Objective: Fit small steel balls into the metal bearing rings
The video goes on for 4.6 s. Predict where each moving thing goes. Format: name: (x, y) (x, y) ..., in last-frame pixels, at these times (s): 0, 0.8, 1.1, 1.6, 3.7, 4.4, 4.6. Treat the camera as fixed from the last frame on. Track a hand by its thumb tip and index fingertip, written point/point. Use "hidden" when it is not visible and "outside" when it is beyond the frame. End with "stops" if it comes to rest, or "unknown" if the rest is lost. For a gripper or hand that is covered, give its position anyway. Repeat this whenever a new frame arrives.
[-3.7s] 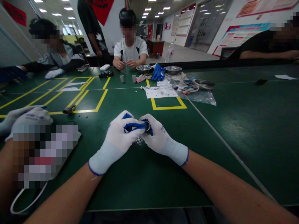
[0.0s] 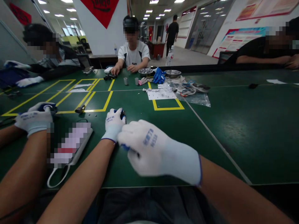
metal cylindrical bearing housing with black stem: (123, 115) (120, 112) (119, 106) (118, 97) hidden hidden hidden
left hand: (123, 117)/(120, 110) (127, 117)/(122, 115) (127, 114)/(122, 111) (128, 102)/(121, 101) (149, 124)/(138, 115) unknown

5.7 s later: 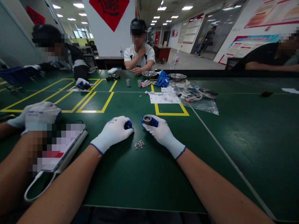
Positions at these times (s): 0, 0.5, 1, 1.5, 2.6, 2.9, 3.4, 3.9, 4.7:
metal cylindrical bearing housing with black stem: (148, 119) (146, 121) (146, 123) (148, 124) (147, 127) (146, 126) (149, 124) (148, 126) (146, 127)
left hand: (132, 129)/(130, 128) (132, 131)/(132, 130) (132, 122)/(133, 117) (144, 129)/(144, 124) (146, 128)/(144, 130) (144, 127)/(142, 130) (131, 131)/(129, 129) (142, 127)/(145, 123) (145, 129)/(142, 129)
right hand: (142, 124)/(142, 119) (143, 126)/(141, 121) (145, 127)/(140, 121) (146, 129)/(144, 125) (144, 133)/(142, 129) (143, 132)/(141, 128) (147, 129)/(145, 125) (145, 129)/(145, 127) (143, 133)/(143, 130)

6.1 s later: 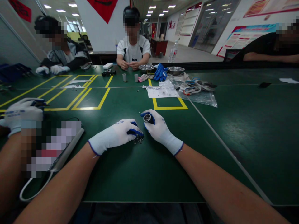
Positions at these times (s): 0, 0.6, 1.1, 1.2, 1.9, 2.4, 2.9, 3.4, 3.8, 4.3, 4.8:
metal cylindrical bearing housing with black stem: (147, 118) (147, 118) (145, 122) (144, 122) (143, 119) (145, 118) (112, 108) (110, 111) (111, 107) (111, 97) (118, 90)
left hand: (136, 136)/(142, 139) (137, 121)/(140, 117) (144, 125)/(143, 126) (145, 125)/(143, 127) (143, 121)/(139, 115) (145, 122)/(145, 114) (115, 111)/(114, 105) (115, 115)/(107, 111) (119, 113)/(112, 110) (115, 101)/(105, 96) (119, 95)/(116, 87)
right hand: (147, 123)/(142, 117) (144, 123)/(140, 118) (138, 127)/(138, 124) (138, 127)/(138, 123) (139, 125)/(141, 112) (140, 126)/(143, 107) (143, 122)/(145, 106) (144, 121)/(142, 112) (143, 121)/(141, 113) (143, 121)/(141, 114) (140, 124)/(137, 119)

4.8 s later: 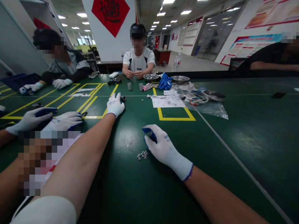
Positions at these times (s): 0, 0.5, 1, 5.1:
metal cylindrical bearing housing with black stem: (123, 99) (115, 99) (106, 99) (115, 93)
metal cylindrical bearing housing with black stem: hidden (87, 115) (87, 115) (90, 94)
left hand: (123, 104)/(121, 96) (118, 99)/(116, 97) (118, 106)/(112, 104) (96, 97)/(91, 96)
right hand: (145, 136)/(142, 130) (147, 137)/(143, 134) (146, 136)/(142, 132) (146, 145)/(144, 144)

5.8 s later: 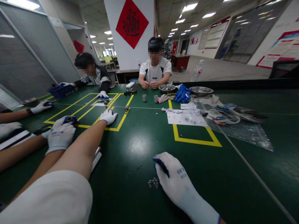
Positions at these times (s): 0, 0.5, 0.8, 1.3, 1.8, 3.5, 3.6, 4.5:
left hand: (117, 113)/(111, 110) (131, 120)/(124, 116) (138, 124)/(130, 120) (153, 149)/(145, 136) (165, 184)/(160, 161) (100, 153)/(92, 142) unknown
right hand: (158, 162)/(153, 163) (159, 157)/(154, 157) (160, 157)/(155, 156) (161, 154)/(155, 151) (164, 152)/(157, 150) (153, 166)/(150, 163) (152, 167)/(149, 163) (155, 155)/(153, 158)

